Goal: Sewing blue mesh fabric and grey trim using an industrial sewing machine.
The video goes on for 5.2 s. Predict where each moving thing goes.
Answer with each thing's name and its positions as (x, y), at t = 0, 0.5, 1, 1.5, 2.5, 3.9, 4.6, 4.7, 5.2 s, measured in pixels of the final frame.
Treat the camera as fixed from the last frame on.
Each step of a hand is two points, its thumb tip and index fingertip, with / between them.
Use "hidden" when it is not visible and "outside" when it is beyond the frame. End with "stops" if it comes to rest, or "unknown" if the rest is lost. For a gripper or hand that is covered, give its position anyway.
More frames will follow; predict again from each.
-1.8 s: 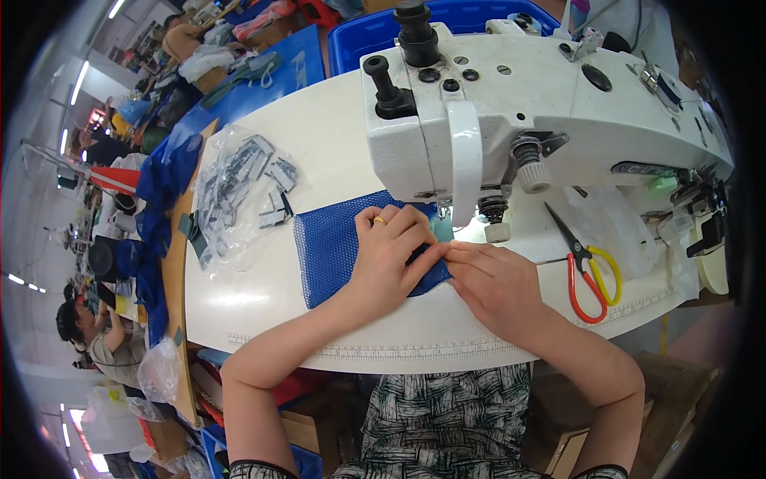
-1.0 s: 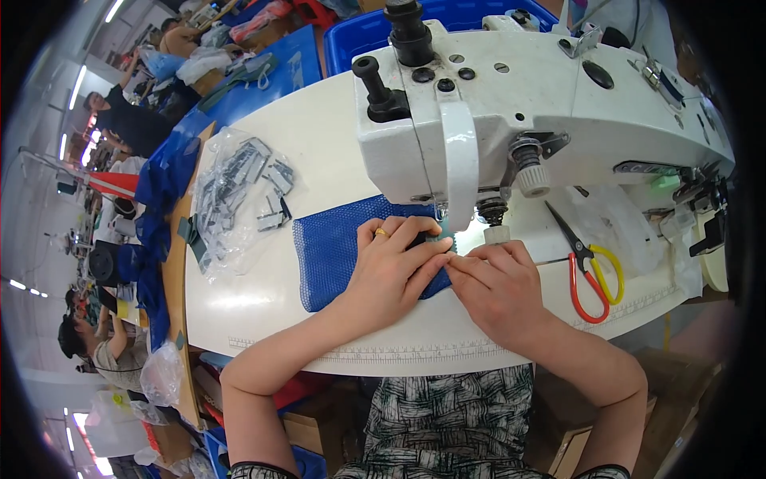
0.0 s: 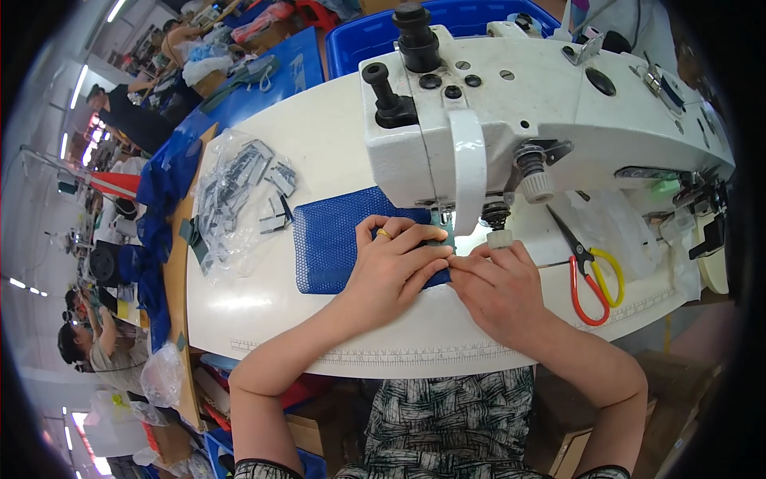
blue mesh fabric with grey trim: (352, 242) (360, 231) (347, 242) (355, 241) (349, 222) (338, 253) (362, 310) (374, 296) (379, 318)
left hand: (439, 267)/(444, 258) (446, 260)/(445, 251) (434, 250)/(430, 249) (436, 261)/(443, 249) (428, 238)/(433, 233) (387, 322)/(379, 314) (393, 242)/(366, 248) (402, 225)/(381, 230) (404, 239)/(422, 239)
right hand: (462, 287)/(456, 275) (463, 274)/(457, 258) (465, 277)/(453, 267) (465, 282)/(452, 270) (466, 267)/(454, 245) (414, 288)/(397, 258) (419, 317)/(416, 326) (434, 295)/(433, 299) (430, 273)/(438, 260)

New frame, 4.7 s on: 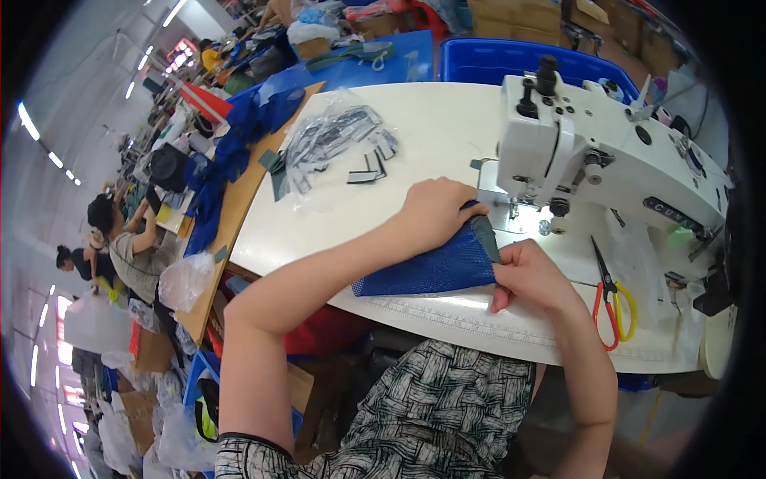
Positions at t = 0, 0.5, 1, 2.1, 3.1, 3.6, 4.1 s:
blue mesh fabric with grey trim: (437, 263) (436, 283) (427, 284) (436, 286) stops
left hand: (480, 212)/(460, 213) (481, 221)/(496, 226) (479, 246)/(497, 224) (494, 243)/(492, 234) (490, 244)/(490, 238) (484, 239)/(487, 237) (483, 249)/(489, 236)
right hand: (487, 279)/(484, 283) (488, 261)/(498, 253) (504, 248)/(510, 254) (506, 242)/(509, 238) (514, 247)/(513, 239) (499, 251)/(502, 242) (494, 254)/(500, 252)

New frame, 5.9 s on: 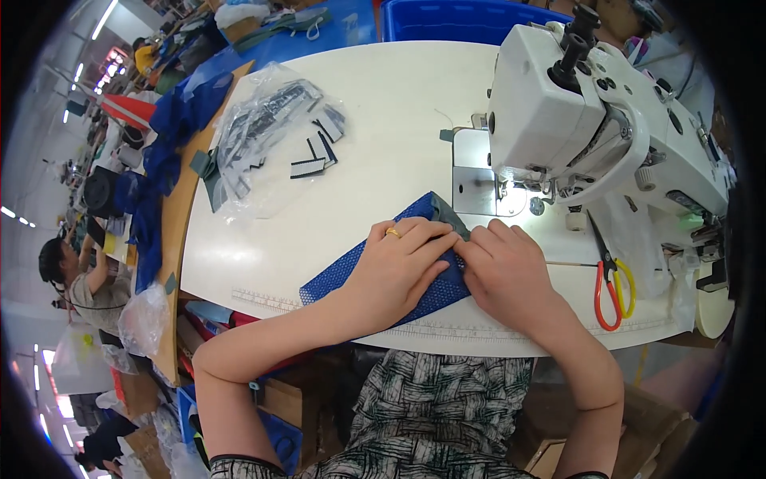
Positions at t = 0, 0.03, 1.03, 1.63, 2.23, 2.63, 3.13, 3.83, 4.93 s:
blue mesh fabric with grey trim: (401, 266) (401, 266) (431, 257) (428, 248) (426, 248) (425, 249) (418, 296) (418, 307) (415, 309)
left hand: (440, 266)/(455, 237) (440, 266)/(455, 236) (475, 266)/(488, 253) (480, 245)/(473, 248) (463, 248)/(481, 229) (460, 246)/(484, 230) (460, 257)/(471, 245) (472, 256)/(481, 250) (467, 259)/(475, 246)
right hand: (470, 265)/(468, 255) (470, 265)/(469, 254) (510, 265)/(504, 244) (501, 274)/(491, 250) (504, 274)/(494, 249) (505, 274)/(489, 247) (514, 272)/(491, 262) (496, 268)/(503, 257) (493, 278)/(487, 259)

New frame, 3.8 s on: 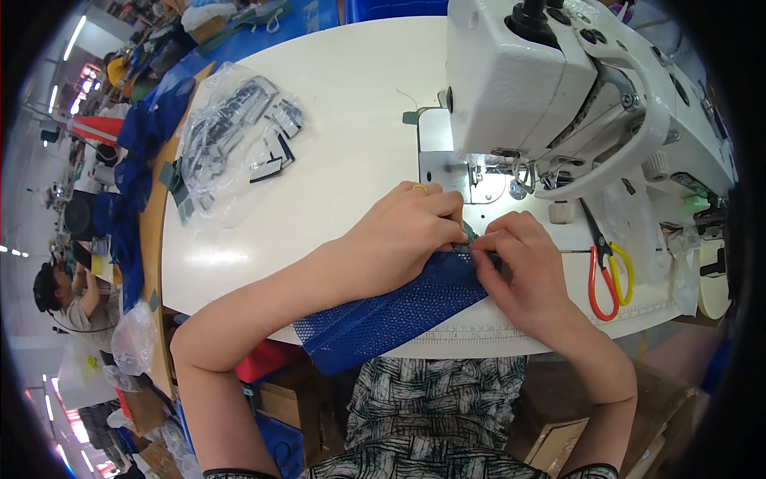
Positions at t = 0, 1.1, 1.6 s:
left hand: (449, 250)/(458, 242) (443, 253)/(451, 239) (428, 275)/(434, 262)
right hand: (476, 260)/(482, 248) (474, 272)/(465, 252) (472, 254)/(462, 246)

